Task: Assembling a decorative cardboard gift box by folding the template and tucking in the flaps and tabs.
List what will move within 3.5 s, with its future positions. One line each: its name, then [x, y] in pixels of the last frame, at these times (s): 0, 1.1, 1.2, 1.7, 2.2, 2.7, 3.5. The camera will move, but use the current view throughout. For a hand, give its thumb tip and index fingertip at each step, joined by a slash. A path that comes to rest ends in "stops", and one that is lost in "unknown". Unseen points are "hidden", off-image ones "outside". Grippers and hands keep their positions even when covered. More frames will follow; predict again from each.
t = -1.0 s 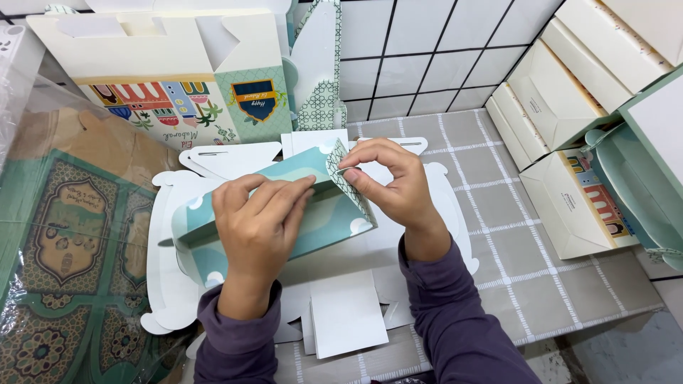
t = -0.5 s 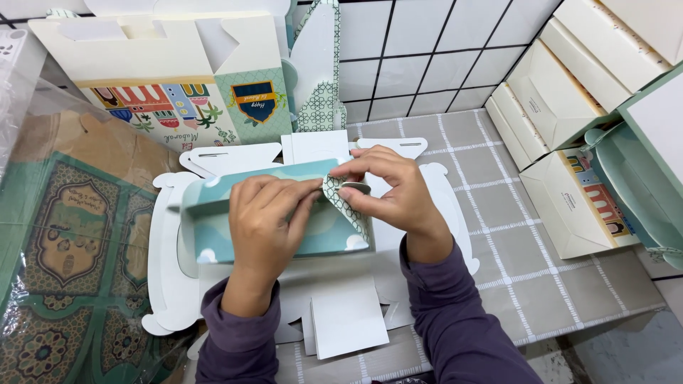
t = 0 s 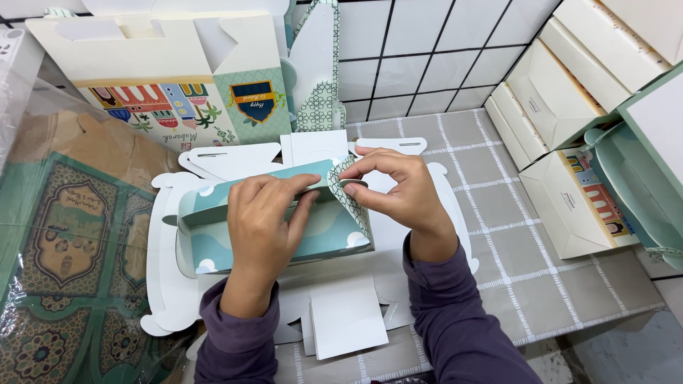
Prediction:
teal cardboard gift box with handle: [277, 215] [290, 206] [289, 210] [292, 209] [312, 180] [333, 179] [353, 186]
left hand: [310, 188]/[315, 176] [285, 182]/[279, 174] [284, 185]/[278, 177] [289, 183]/[283, 171] [303, 169]/[309, 155] [269, 162]/[265, 143] [284, 174]/[286, 155]
right hand: [346, 187]/[345, 178] [353, 143]/[346, 149] [355, 140]/[345, 151] [344, 173]/[337, 140] [381, 143]/[369, 124] [392, 141]/[376, 125] [347, 143]/[337, 142]

